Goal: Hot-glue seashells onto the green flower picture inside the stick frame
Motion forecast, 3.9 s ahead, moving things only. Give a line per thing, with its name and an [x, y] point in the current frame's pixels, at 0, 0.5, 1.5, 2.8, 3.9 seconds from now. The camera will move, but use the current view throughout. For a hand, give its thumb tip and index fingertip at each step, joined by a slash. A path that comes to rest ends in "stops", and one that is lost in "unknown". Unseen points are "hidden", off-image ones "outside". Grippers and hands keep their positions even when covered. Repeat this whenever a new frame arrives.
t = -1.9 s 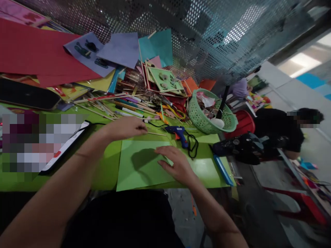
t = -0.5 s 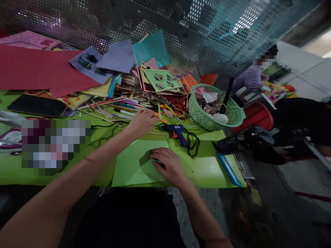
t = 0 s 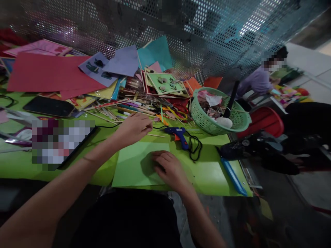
blue hot glue gun: [178, 134] [178, 134] [179, 133] [190, 136] [140, 137]
left hand: [150, 128]/[149, 130] [46, 201]/[64, 186] [132, 176]/[142, 165] [134, 176]/[143, 165] [128, 170]/[133, 160]
right hand: [154, 167]/[150, 161] [155, 168]/[150, 159] [179, 144]/[185, 134] [188, 142]/[180, 142] [138, 143]/[144, 148]

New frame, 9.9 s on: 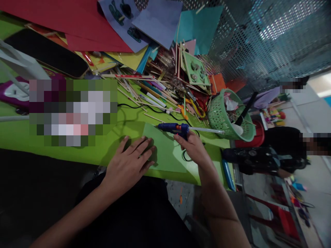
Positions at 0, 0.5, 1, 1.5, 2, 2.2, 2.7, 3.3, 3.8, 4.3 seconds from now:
right hand: [173, 135]/[173, 137] [172, 134]/[172, 135] [173, 135]/[172, 136] [173, 135]/[173, 136] [174, 135]/[173, 137] [176, 136]/[175, 138] [178, 137]/[178, 139] [176, 136]/[176, 139] [177, 137]/[177, 140] [178, 137]/[179, 141]

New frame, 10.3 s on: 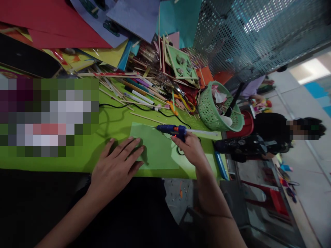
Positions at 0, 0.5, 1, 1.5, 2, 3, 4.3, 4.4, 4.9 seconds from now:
blue hot glue gun: [175, 131] [175, 131] [182, 131] [182, 135] [177, 134] [177, 133] [179, 134] stops
left hand: [139, 159]/[145, 148] [139, 159]/[145, 148] [139, 159]/[145, 148] [148, 165]/[154, 150] [151, 163]/[156, 152] stops
right hand: [172, 136]/[172, 139] [171, 136]/[173, 139] [176, 138]/[175, 135] [176, 142]/[174, 138] [172, 140]/[172, 138] [172, 139]/[172, 138] [175, 139]/[175, 140] stops

